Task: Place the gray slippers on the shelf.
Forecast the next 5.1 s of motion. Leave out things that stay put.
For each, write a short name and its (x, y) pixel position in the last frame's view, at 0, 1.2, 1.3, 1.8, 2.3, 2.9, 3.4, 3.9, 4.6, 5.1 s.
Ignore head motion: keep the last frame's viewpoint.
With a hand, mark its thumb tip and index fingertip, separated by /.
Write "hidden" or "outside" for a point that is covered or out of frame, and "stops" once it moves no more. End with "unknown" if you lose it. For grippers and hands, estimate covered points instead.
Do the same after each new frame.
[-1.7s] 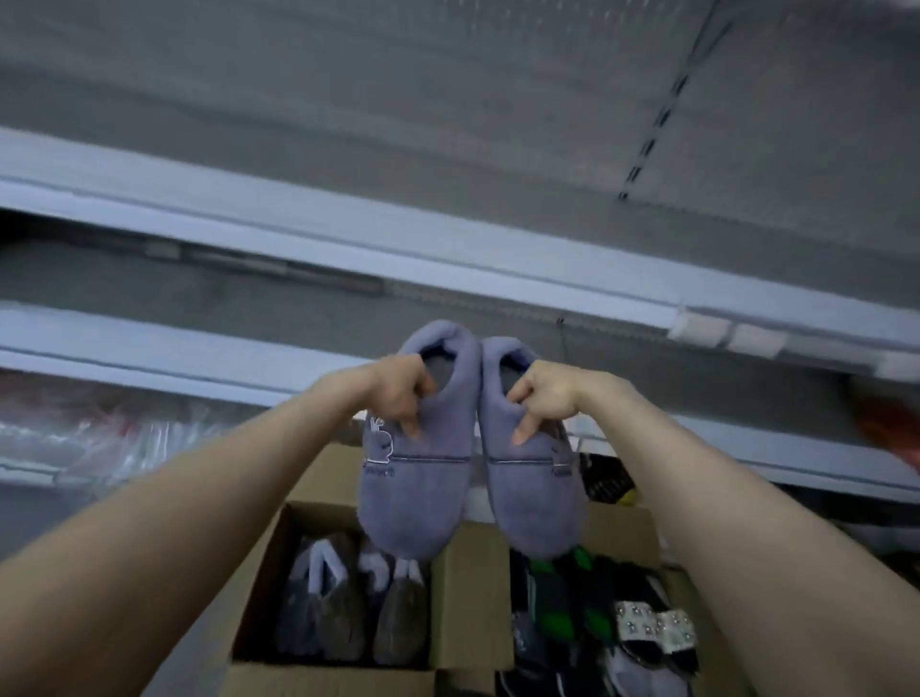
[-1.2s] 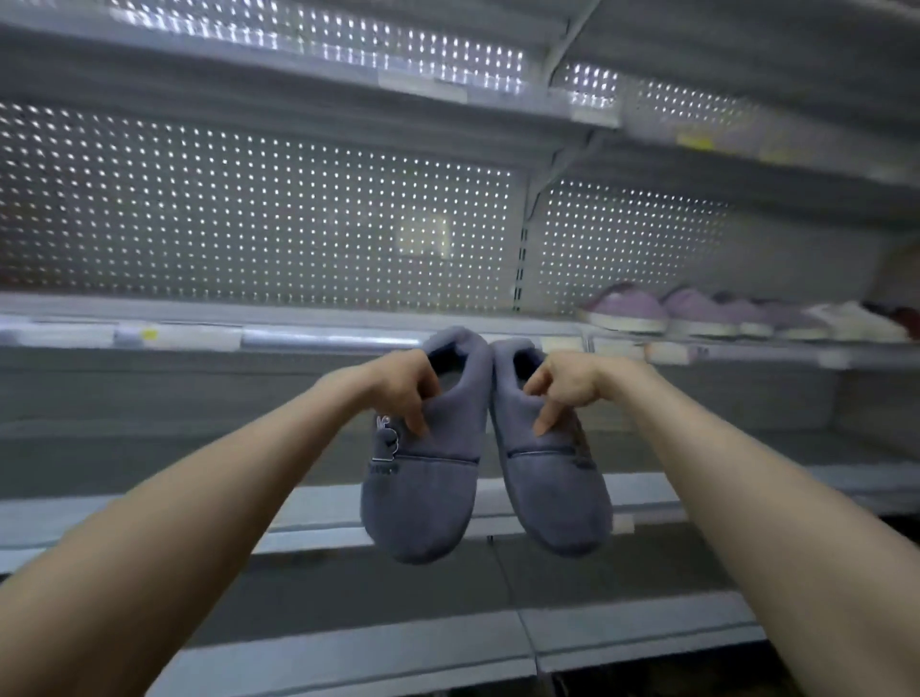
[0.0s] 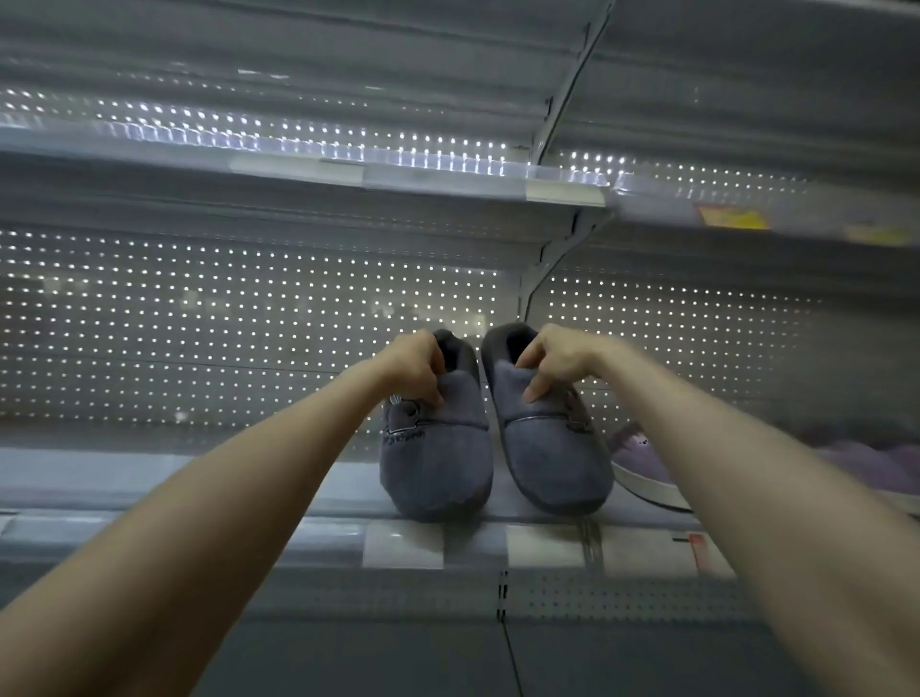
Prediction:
gray plush slipper: (436, 431) (461, 461) (453, 461) stops
gray plush slipper: (546, 424) (571, 462) (563, 460) stops
left hand: (437, 401)/(435, 389) (469, 424)/(473, 409) (474, 417)/(473, 396) (422, 365)/(422, 339) (123, 474)/(180, 422) outside outside outside outside outside
right hand: (526, 400)/(511, 380) (549, 424)/(538, 408) (553, 412)/(544, 397) (483, 359)/(474, 335) (244, 455)/(259, 417) outside outside outside outside outside

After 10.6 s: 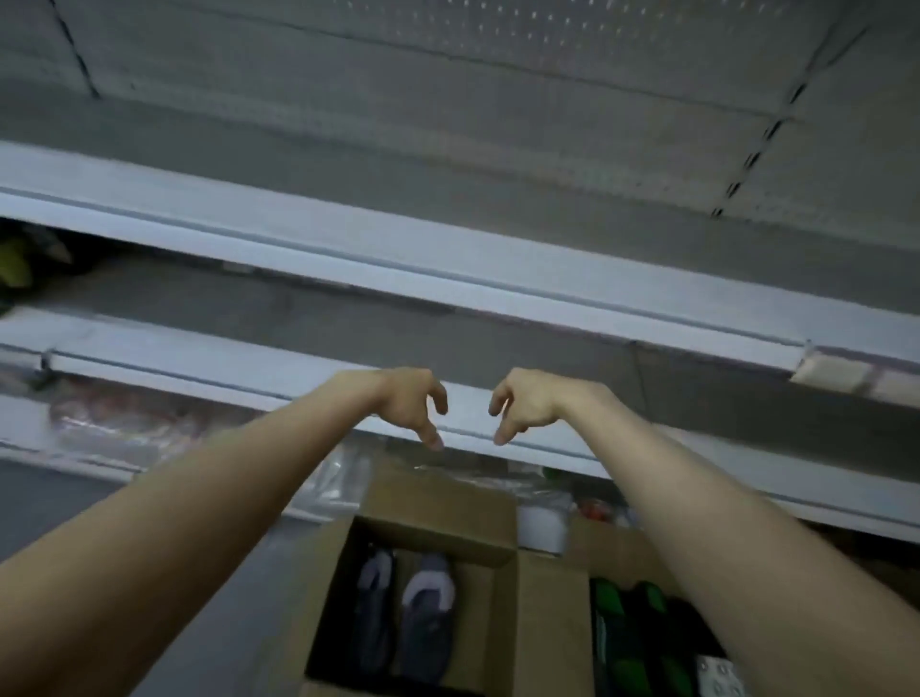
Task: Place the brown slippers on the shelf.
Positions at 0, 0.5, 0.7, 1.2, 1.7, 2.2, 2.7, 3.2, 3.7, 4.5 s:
gray ribbed fur-lined slipper: (374, 611) (374, 611) (374, 611) (374, 596) (373, 600) (373, 605) (375, 609) (375, 609) (371, 606) (354, 613)
left hand: (443, 445)/(443, 410) (393, 582)/(390, 562) (383, 608)/(383, 582) (380, 620)/(380, 580) (376, 613)/(377, 587) (371, 614)/(373, 591) (367, 614)/(373, 593) (369, 610)/(374, 593) (374, 610)/(375, 596) (358, 617)/(358, 607)
right hand: (493, 442)/(493, 415) (437, 572)/(440, 557) (432, 606)/(433, 587) (415, 624)/(419, 605) (417, 618)/(416, 620) (421, 628)/(422, 627) (427, 626)/(426, 619) (428, 628)/(427, 620) (430, 581)/(443, 587) (419, 587)/(427, 603)

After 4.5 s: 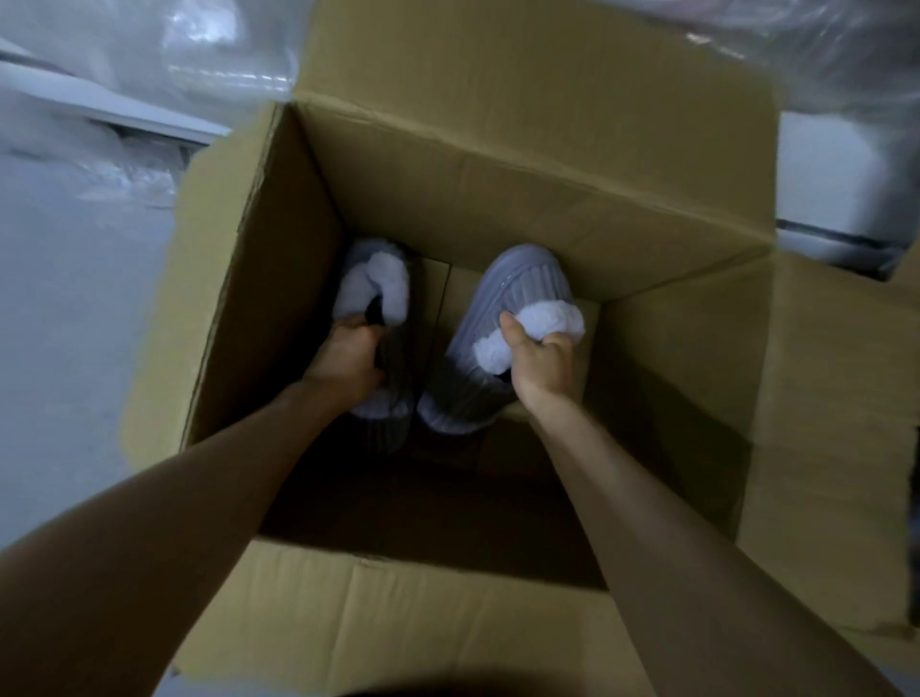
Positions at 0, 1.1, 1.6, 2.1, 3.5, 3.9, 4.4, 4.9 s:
gray ribbed fur-lined slipper: (374, 342) (413, 331) hidden hidden hidden hidden hidden hidden
gray ribbed fur-lined slipper: (496, 342) (539, 348) hidden hidden hidden hidden hidden hidden
left hand: (382, 355)/(382, 333) (405, 335)/(372, 301) unknown
right hand: (512, 309)/(525, 333) (545, 297)/(574, 315) unknown

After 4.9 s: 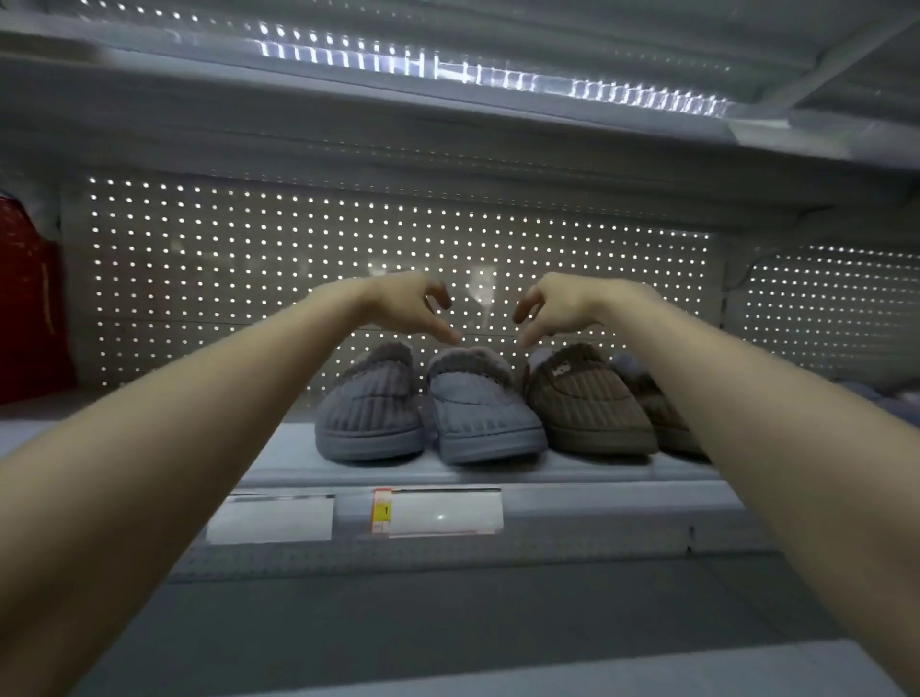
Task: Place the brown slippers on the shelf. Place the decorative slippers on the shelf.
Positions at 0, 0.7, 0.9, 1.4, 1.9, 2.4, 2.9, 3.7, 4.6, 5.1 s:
left hand: (461, 339)/(450, 305) outside outside outside outside outside outside outside outside outside
right hand: (515, 347)/(513, 325) outside outside outside outside outside outside outside outside outside

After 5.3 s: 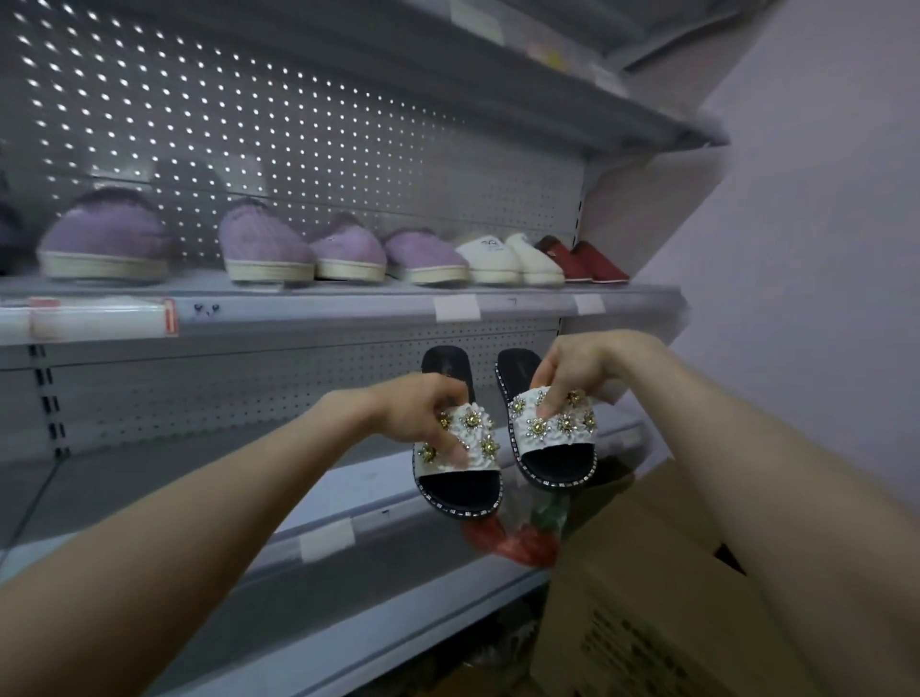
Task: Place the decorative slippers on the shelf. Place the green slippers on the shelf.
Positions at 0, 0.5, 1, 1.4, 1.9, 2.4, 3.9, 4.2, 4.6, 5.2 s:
black slide with decorative white strap: (456, 434) (503, 401) (535, 397) (548, 397) (549, 402) (557, 402) (536, 412) (536, 412) hidden hidden
black slide with decorative white strap: (548, 420) (559, 384) (576, 383) (585, 388) (588, 390) (597, 390) (580, 412) hidden hidden hidden
left hand: (469, 456)/(451, 417) (517, 409)/(499, 390) (550, 403)/(535, 390) (565, 403)/(550, 388) (567, 402)/(550, 390) (562, 394)/(545, 384) (293, 526)/(277, 478) (210, 668)/(187, 619) outside outside
right hand: (541, 421)/(534, 409) (557, 390)/(548, 384) (573, 388)/(565, 383) (583, 395)/(579, 392) (587, 395)/(578, 392) (589, 383)/(579, 378) (339, 499)/(329, 481) (269, 636)/(261, 614) outside outside

